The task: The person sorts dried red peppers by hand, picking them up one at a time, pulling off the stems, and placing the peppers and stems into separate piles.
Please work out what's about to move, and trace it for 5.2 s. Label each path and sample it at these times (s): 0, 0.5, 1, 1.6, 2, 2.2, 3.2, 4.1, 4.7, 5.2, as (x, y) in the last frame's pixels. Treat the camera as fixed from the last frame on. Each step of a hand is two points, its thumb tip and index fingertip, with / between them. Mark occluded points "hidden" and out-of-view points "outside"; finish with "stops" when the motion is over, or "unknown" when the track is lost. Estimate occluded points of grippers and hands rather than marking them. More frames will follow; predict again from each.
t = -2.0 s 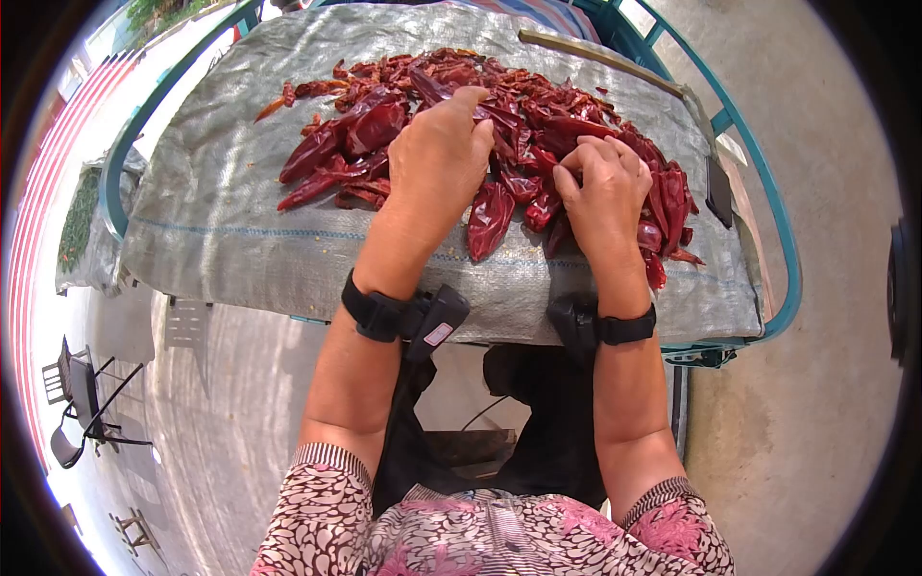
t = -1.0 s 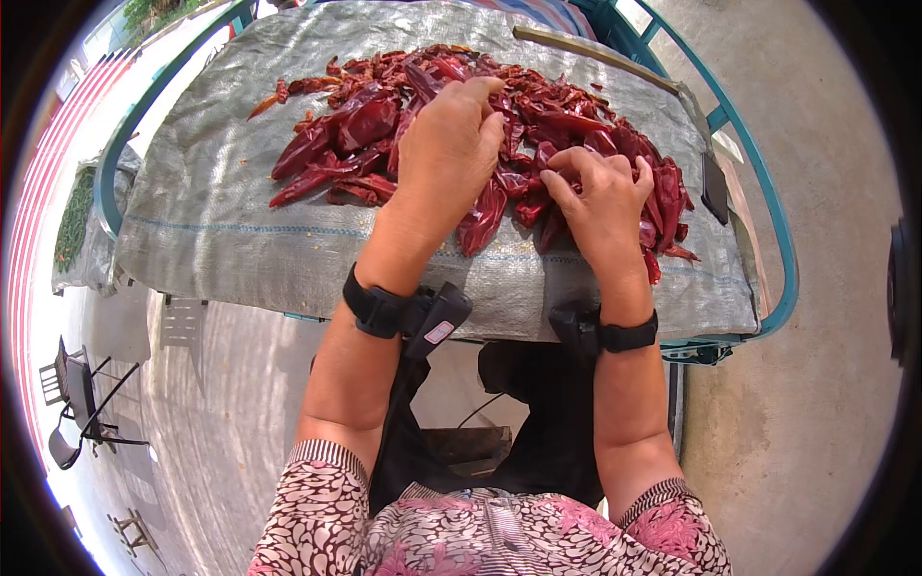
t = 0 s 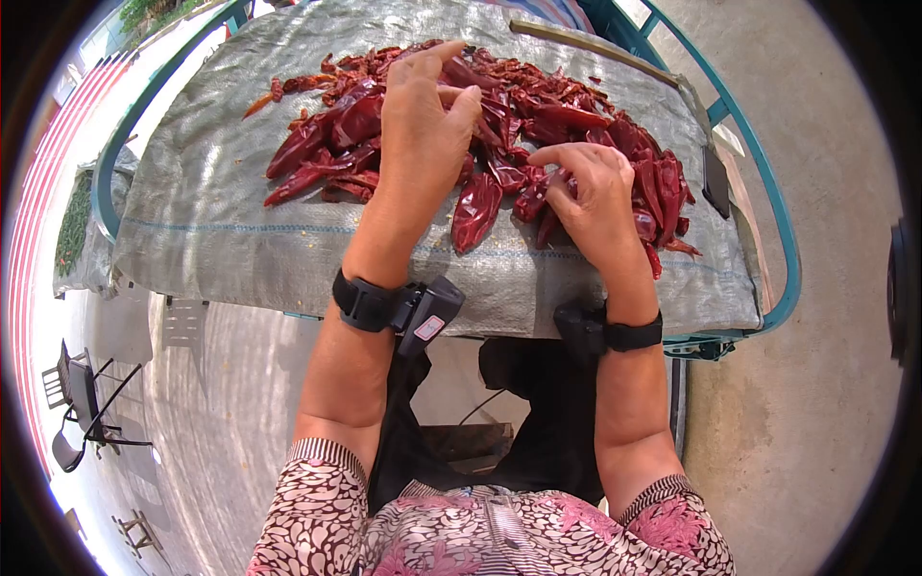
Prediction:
long dried red pepper: (571, 117) (571, 117) (571, 117) (571, 117) (571, 117) (571, 117) (571, 117) (571, 117) (567, 102) (531, 113)
small wrinkled red pepper: (532, 197) (533, 167) (531, 164) hidden hidden hidden hidden hidden hidden hidden
slender dark red pepper: (547, 228) (547, 228) (547, 228) (547, 228) (547, 228) (547, 228) (563, 151) (544, 139) hidden hidden
left hand: (472, 87)/(461, 45) (526, 137)/(523, 123) (520, 94)/(510, 67) (516, 122)/(517, 113) (530, 156)/(554, 114) (549, 151)/(547, 118) (562, 139)/(551, 132) (529, 137)/(518, 136) (527, 144)/(516, 122) (483, 91)/(494, 100)
right hand: (550, 183)/(540, 161) (544, 167)/(544, 154) (555, 149)/(563, 126) (537, 172)/(535, 147) (545, 158)/(548, 137) (601, 153)/(600, 129) (566, 172)/(577, 145) (587, 144)/(600, 110) (581, 115)/(591, 103) (589, 129)/(590, 104)

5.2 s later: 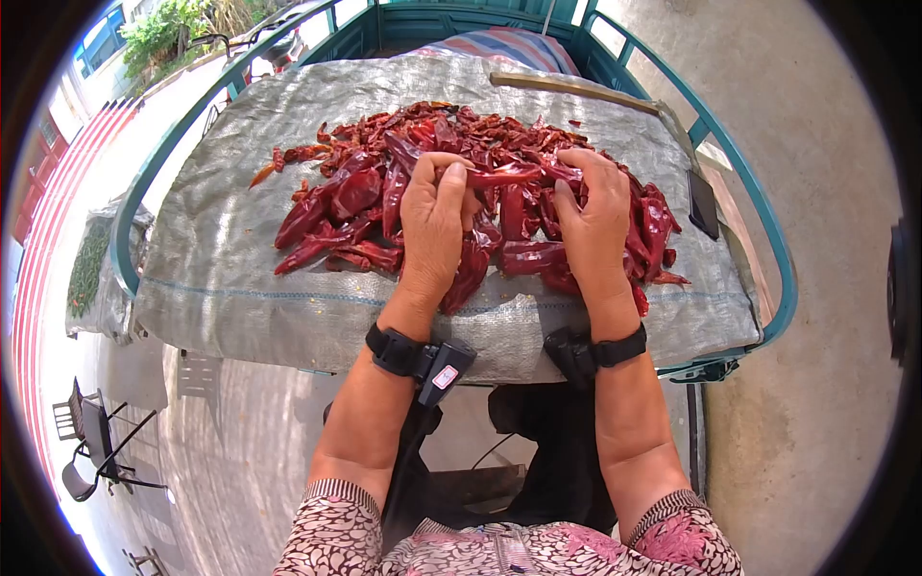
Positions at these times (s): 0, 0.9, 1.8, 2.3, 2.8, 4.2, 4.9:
dark red dried pepper: (533, 258) (531, 232) (521, 215) hidden hidden hidden hidden
left hand: (458, 163)/(469, 170) (515, 193)/(515, 199) (503, 198)/(505, 193) (506, 217)/(506, 210) (508, 223)/(506, 218) (490, 175)/(482, 180) (474, 174)/(477, 184)
right hand: (562, 183)/(559, 159) (545, 233)/(549, 212) (557, 177)/(559, 157) (511, 170)/(518, 149) (498, 179)/(507, 177) (538, 170)/(537, 160) (544, 179)/(545, 168)

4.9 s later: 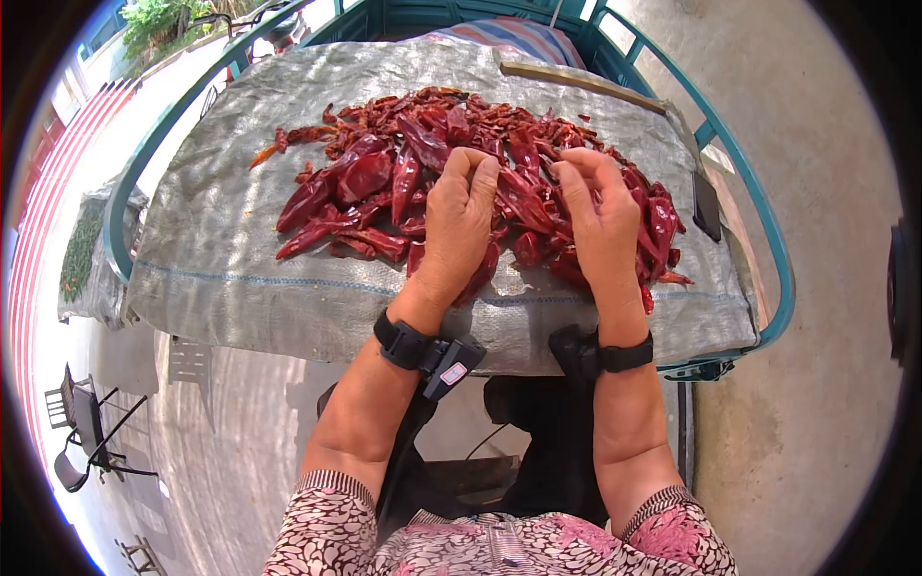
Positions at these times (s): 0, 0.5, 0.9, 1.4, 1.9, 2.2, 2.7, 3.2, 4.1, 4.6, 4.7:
broad dark red pepper: hidden hidden hidden hidden hidden hidden hidden hidden (626, 216) (592, 217) (589, 213)
left hand: (491, 163)/(493, 174) (550, 250)/(559, 215) (526, 235)/(531, 219) (535, 196)/(528, 168) (509, 173)/(511, 175) (538, 230)/(532, 216) (531, 209)/(531, 200) (508, 180)/(514, 169) (506, 180)/(511, 170) (590, 211)/(580, 186) (578, 184)/(575, 174)
right hand: (563, 173)/(564, 162) (609, 175)/(614, 164) (559, 209)/(577, 193) (572, 176)/(578, 171) (548, 218)/(555, 215) (620, 195)/(628, 187) (587, 214)/(597, 205) (582, 182)/(589, 183) (609, 224)/(623, 201) (567, 221)/(588, 167) (563, 220)/(582, 168)

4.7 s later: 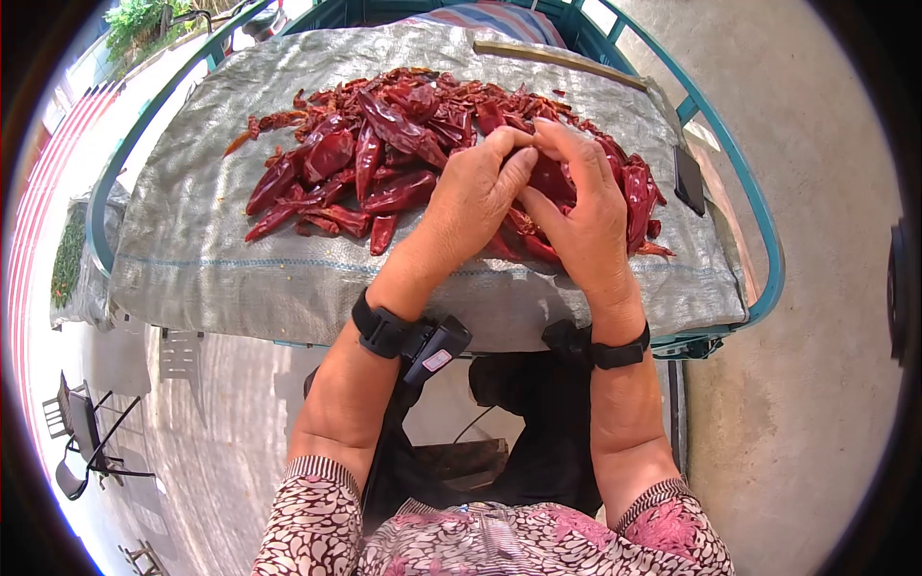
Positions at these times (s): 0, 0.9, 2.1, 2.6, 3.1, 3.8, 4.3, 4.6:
tapered bright red pepper: hidden hidden hidden hidden hidden (500, 190) (477, 209) (477, 209)
left hand: (537, 146)/(536, 138) (493, 149)/(495, 134) (497, 144)/(500, 129) (499, 144)/(494, 115) (497, 141)/(491, 116) (499, 149)/(500, 158) (511, 180)/(503, 139) (480, 145)/(468, 122)
right hand: (523, 184)/(539, 128) (553, 192)/(553, 180) (568, 152)/(573, 140) (528, 175)/(534, 169) (577, 146)/(574, 135) (609, 148)/(598, 136) (562, 142)/(568, 126) (539, 150)/(543, 137)

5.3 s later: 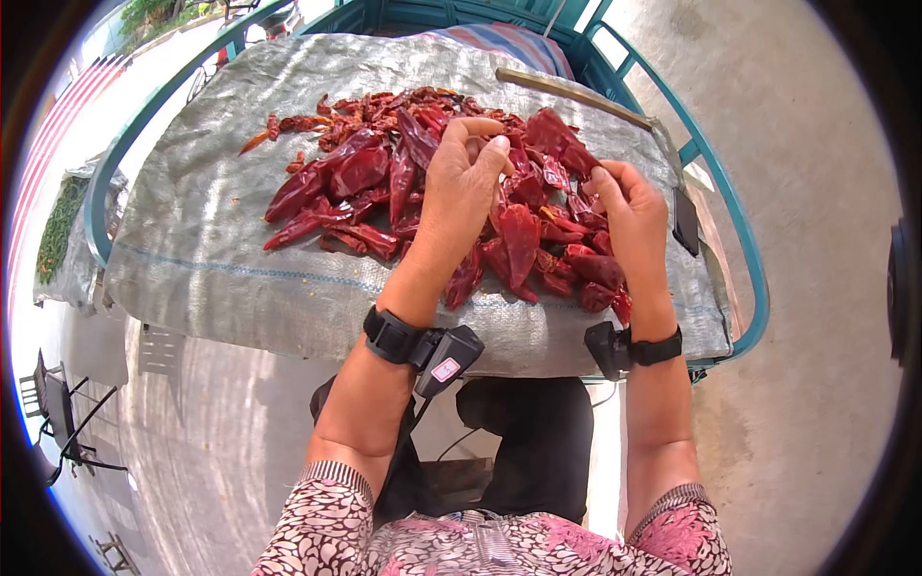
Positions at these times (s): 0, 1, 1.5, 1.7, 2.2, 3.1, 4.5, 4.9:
large flat red pepper: (559, 141) (555, 173) hidden hidden hidden hidden hidden hidden
long wrinkled red pepper: hidden hidden hidden (561, 175) (570, 144) hidden hidden hidden
left hand: (500, 139)/(506, 133) (548, 170)/(553, 146) (514, 181)/(504, 143) (518, 185)/(513, 153) (544, 166)/(529, 126) (561, 218)/(572, 190) (604, 218)/(604, 194) (583, 198)/(579, 161)
right hand: (594, 172)/(591, 170) (588, 150)/(572, 142) (573, 185)/(555, 158) (572, 188)/(558, 177) (634, 147)/(623, 139) (588, 215)/(594, 201) (629, 240)/(636, 228) (606, 254)/(617, 243)

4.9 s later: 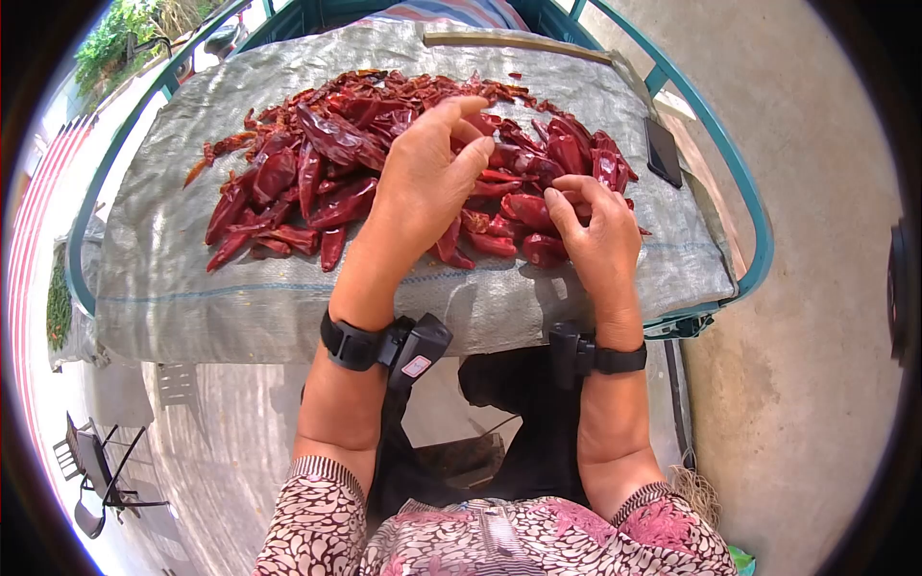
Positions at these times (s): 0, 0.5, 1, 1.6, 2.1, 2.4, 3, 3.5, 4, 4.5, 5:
smooth maroon pepper: hidden (549, 201) (477, 128) (475, 121) hidden hidden hidden hidden hidden hidden hidden
flat bright red pepper: (527, 210) (527, 210) (527, 210) (545, 177) (487, 120) hidden hidden hidden hidden hidden hidden
crumpled dark red pepper: hidden hidden hidden (530, 206) (530, 206) (531, 206) (528, 151) hidden hidden hidden hidden
short plump red pepper: (545, 249) (545, 249) (545, 249) (545, 249) (545, 249) (545, 249) (545, 249) (541, 239) (556, 205) (509, 153) hidden
narrow glossy red pepper: hidden hidden hidden hidden hidden hidden (506, 232) (506, 232) (506, 232) (506, 232) (526, 220)
left hand: (490, 141)/(482, 102) (536, 214)/(544, 175) (466, 132)/(460, 107) (525, 168)/(518, 154) (490, 129)/(474, 100) (508, 169)/(512, 138) (505, 146)/(502, 119) (496, 159)/(499, 123) (552, 211)/(550, 182) (498, 150)/(495, 133) (507, 178)/(509, 152)
right hand: (547, 200)/(562, 186) (564, 192)/(571, 172) (557, 196)/(560, 178) (568, 186)/(566, 168) (549, 211)/(555, 196) (550, 206)/(549, 189) (570, 179)/(572, 162) (531, 252)/(529, 219) (569, 176)/(566, 165) (533, 214)/(529, 193) (535, 231)/(530, 204)

